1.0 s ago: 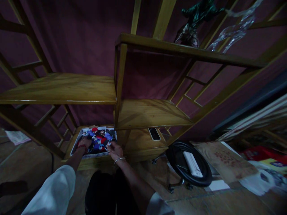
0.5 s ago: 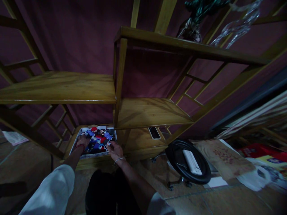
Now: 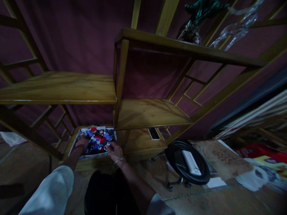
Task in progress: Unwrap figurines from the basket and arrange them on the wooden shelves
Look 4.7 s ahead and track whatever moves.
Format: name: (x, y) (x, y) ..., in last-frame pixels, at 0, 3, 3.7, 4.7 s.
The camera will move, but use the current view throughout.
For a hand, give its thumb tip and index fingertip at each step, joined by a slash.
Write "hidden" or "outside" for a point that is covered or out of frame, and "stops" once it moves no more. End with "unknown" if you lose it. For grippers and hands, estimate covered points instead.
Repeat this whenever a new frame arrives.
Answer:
small white figurine: (108, 145) (110, 145) (111, 149) (113, 157)
small dark figurine base: hidden hidden (90, 148) (103, 160)
left hand: (90, 137)/(87, 137) (85, 144)/(86, 145) (91, 150)/(93, 146) (101, 166)/(102, 156)
right hand: (107, 146)/(107, 144) (108, 146)/(106, 145) (108, 150)/(108, 148) (110, 161)/(110, 156)

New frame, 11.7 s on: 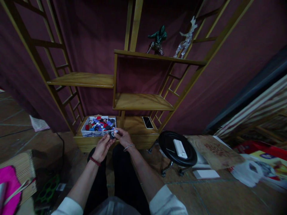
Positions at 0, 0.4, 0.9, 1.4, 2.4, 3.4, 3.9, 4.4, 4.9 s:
small white figurine: (115, 131) (113, 132) (112, 134) (110, 137) (109, 139) stops
small dark figurine base: (111, 136) (110, 136) (110, 139) (109, 141) (108, 142) stops
left hand: (110, 135)/(111, 135) (110, 136)/(110, 136) (109, 139)/(109, 137) (107, 142)/(109, 137) (107, 145)/(107, 139) stops
right hand: (114, 134)/(113, 130) (113, 135)/(111, 131) (112, 137)/(110, 133) (111, 139)/(108, 135) (110, 141)/(108, 138) stops

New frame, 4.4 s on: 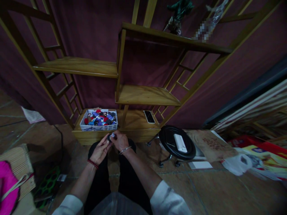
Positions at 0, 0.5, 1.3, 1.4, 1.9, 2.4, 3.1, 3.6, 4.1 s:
right hand: (112, 138)/(113, 135) (111, 137)/(112, 135) (111, 138)/(110, 135) (111, 138)/(110, 134) (111, 138)/(109, 135) (111, 139)/(108, 135) (110, 139)/(109, 135) (110, 139)/(107, 136) (109, 140)/(106, 136)

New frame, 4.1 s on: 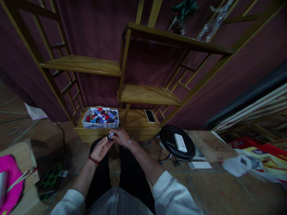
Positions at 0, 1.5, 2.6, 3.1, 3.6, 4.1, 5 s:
small white figurine: (111, 134) (110, 135) (111, 135) (111, 135) (112, 134) (113, 132) (117, 128)
small dark figurine base: (110, 138) (109, 139) (109, 138) (110, 139) (110, 138) (112, 137) (116, 133)
left hand: (108, 138)/(110, 136) (107, 138)/(109, 137) (108, 138)/(109, 137) (108, 139)/(110, 137) (109, 139)/(110, 137) (109, 137)/(111, 136) (113, 133)/(114, 131)
right hand: (111, 137)/(108, 133) (110, 138)/(107, 135) (110, 137)/(108, 134) (111, 138)/(108, 134) (112, 138)/(110, 133) (113, 136)/(111, 131) (118, 132)/(118, 132)

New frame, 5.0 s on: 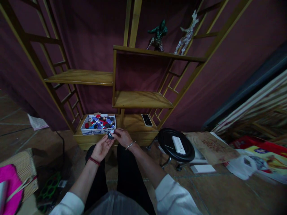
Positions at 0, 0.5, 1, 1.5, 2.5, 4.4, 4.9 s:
small white figurine: (112, 132) (115, 126) (118, 124) (120, 123) (125, 116) (132, 98) (130, 95)
small dark figurine base: (111, 137) (114, 131) (117, 129) (119, 128) (124, 120) (132, 101) (130, 98)
left hand: (108, 137)/(109, 135) (112, 131)/(112, 129) (114, 128)/(115, 126) (116, 127)/(117, 125) (121, 120)/(121, 119) (128, 103)/(129, 100) (127, 100)/(128, 96)
right hand: (113, 135)/(112, 135) (115, 129)/(115, 127) (118, 126)/(118, 126) (120, 125)/(120, 125) (123, 122)/(124, 117) (131, 102)/(131, 98) (129, 99)/(130, 96)

